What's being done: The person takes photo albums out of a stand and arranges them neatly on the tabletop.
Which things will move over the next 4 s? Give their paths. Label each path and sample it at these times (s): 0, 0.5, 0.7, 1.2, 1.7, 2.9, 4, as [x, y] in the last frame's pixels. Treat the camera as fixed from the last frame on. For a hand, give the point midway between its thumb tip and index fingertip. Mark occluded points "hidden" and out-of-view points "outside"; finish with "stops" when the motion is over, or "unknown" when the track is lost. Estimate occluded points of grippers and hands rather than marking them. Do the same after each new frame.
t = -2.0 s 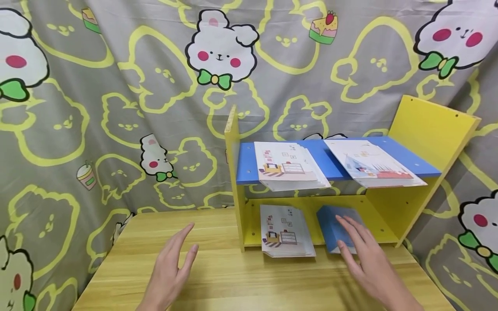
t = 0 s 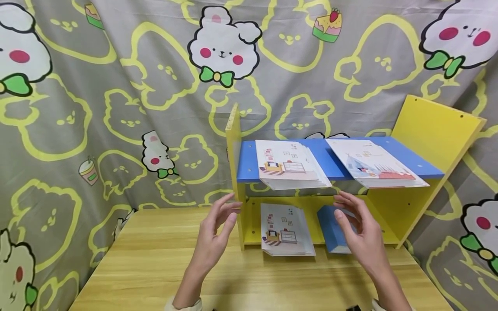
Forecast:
left hand: [235, 205] [243, 196] [245, 192] [248, 185] [252, 176] [262, 161] [263, 174]
right hand: [341, 204] [339, 197] [337, 195] [335, 190] [332, 183] [319, 168] [314, 178]

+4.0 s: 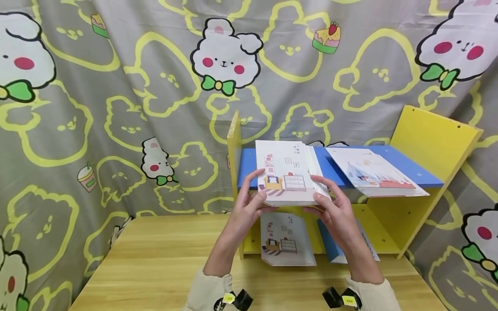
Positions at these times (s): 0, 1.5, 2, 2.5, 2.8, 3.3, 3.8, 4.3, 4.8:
stack of white photo albums with a bedroom drawing: [287, 171] [285, 192] [284, 199] [281, 206] [281, 207] [279, 210] [275, 215] [273, 222] [274, 232]
left hand: [264, 180] [258, 212] [258, 220] [254, 224] [254, 227] [252, 230] [247, 232] [246, 238] [247, 247]
right hand: [315, 185] [311, 213] [310, 222] [306, 224] [308, 223] [307, 226] [303, 230] [302, 236] [304, 244]

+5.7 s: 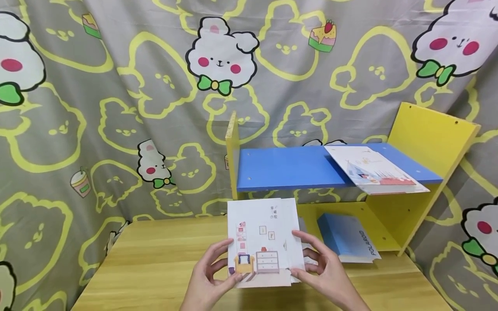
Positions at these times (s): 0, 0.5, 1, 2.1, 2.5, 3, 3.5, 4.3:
stack of white photo albums with a bedroom drawing: [265, 242] [264, 244] [256, 252] [229, 257] [220, 259] [207, 261] [198, 261] [189, 248]
left hand: [238, 259] [237, 262] [229, 269] [201, 274] [191, 277] [177, 279] [168, 278] [159, 263]
right hand: [293, 252] [292, 254] [283, 261] [255, 267] [246, 269] [233, 273] [222, 271] [212, 260]

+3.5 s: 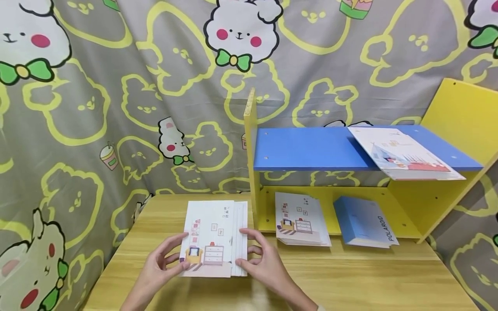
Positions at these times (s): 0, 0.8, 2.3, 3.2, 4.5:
stack of white photo albums with a bedroom drawing: [215, 238] [206, 225] [196, 212] [190, 210] [186, 212]
left hand: [187, 251] [179, 236] [170, 223] [165, 220] [159, 222]
right hand: [237, 249] [228, 237] [219, 225] [212, 224] [205, 227]

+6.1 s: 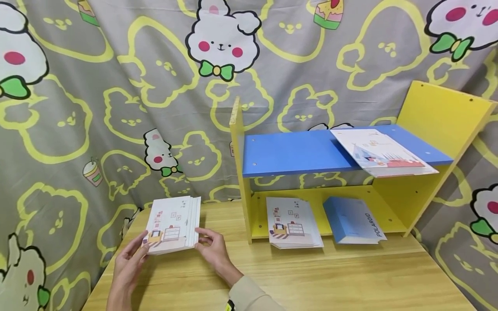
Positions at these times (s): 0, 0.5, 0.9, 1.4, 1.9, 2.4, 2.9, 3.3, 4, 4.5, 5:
left hand: [146, 238] [145, 240] [145, 242] [147, 243] [145, 243] [146, 243] [146, 245] stops

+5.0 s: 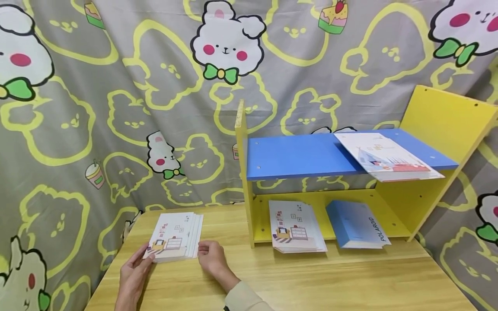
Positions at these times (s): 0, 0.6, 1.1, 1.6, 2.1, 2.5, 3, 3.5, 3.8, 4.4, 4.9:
left hand: [148, 251] [148, 246] [147, 247] [148, 240] [151, 237] [155, 235] [161, 231] [172, 230] [175, 229] [182, 228] [186, 228]
right hand: [197, 251] [201, 249] [203, 248] [202, 245] [203, 243] [207, 242] [214, 237] [218, 234] [223, 230] [232, 223] [242, 216]

